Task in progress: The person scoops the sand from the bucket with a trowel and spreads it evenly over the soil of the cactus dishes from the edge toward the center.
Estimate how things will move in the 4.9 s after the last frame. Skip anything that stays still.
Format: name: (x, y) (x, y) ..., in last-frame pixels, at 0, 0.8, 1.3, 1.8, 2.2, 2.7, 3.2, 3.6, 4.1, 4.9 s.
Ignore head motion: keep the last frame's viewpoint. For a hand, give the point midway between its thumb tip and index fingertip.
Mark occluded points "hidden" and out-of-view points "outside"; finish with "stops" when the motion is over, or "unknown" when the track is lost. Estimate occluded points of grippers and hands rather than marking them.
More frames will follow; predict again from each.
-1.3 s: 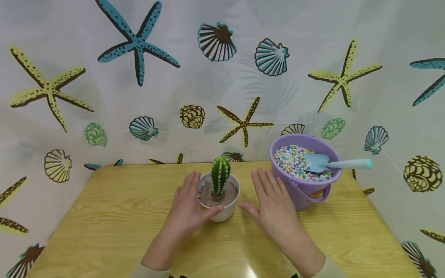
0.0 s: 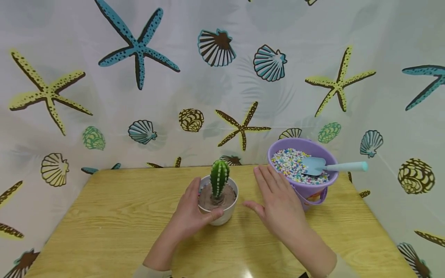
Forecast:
right hand: (236, 180) (252, 169) (261, 167) (271, 162) (284, 160) (300, 153) (310, 150) (315, 152) (316, 156) (318, 164)

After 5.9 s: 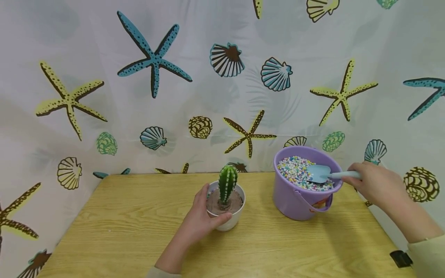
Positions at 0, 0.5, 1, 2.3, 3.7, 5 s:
light blue plastic trowel: (333, 175) (333, 175) (333, 174) (329, 173) (321, 170) (323, 168)
right hand: (322, 174) (321, 174) (321, 174) (315, 173) (305, 171) (305, 168)

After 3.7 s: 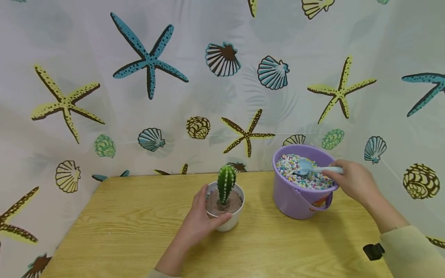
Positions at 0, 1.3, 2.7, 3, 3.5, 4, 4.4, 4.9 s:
right hand: (303, 169) (304, 167) (313, 169) (313, 168) (313, 169) (312, 169) (309, 170) (306, 173)

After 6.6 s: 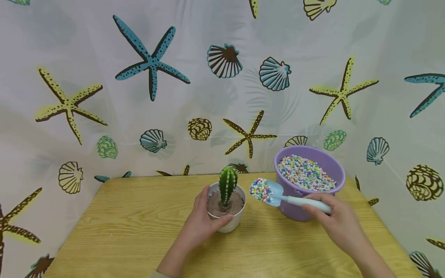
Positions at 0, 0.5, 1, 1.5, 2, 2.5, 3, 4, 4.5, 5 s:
light blue plastic trowel: (286, 198) (281, 201) (277, 201) (273, 201) (267, 200) (265, 199) (262, 198) (260, 196) stops
right hand: (283, 196) (278, 197) (274, 197) (271, 198) (264, 197) (261, 197) (258, 195) (256, 193) stops

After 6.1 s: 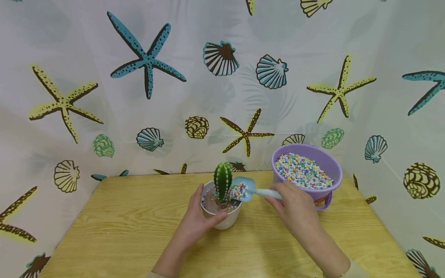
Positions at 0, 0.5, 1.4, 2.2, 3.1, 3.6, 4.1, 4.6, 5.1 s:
white pot with green cactus: (222, 202) (222, 202) (225, 203) (226, 203) (227, 204) (228, 205) stops
left hand: (204, 191) (204, 192) (206, 192) (206, 192) (210, 194) (209, 195) (211, 194) stops

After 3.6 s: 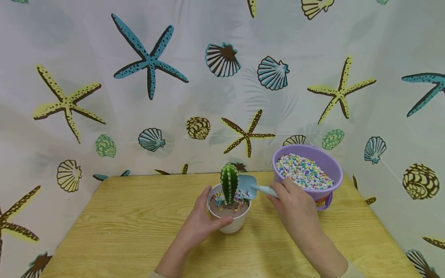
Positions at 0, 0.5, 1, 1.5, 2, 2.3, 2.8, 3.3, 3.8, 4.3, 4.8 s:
light blue plastic trowel: (255, 187) (255, 186) (256, 187) (256, 187) (258, 186) (263, 185) (269, 183) (284, 173) (300, 166) (313, 168) (320, 171)
right hand: (252, 187) (252, 187) (252, 187) (252, 188) (255, 187) (259, 186) (266, 184) (280, 177) (294, 169) (306, 169) (311, 170)

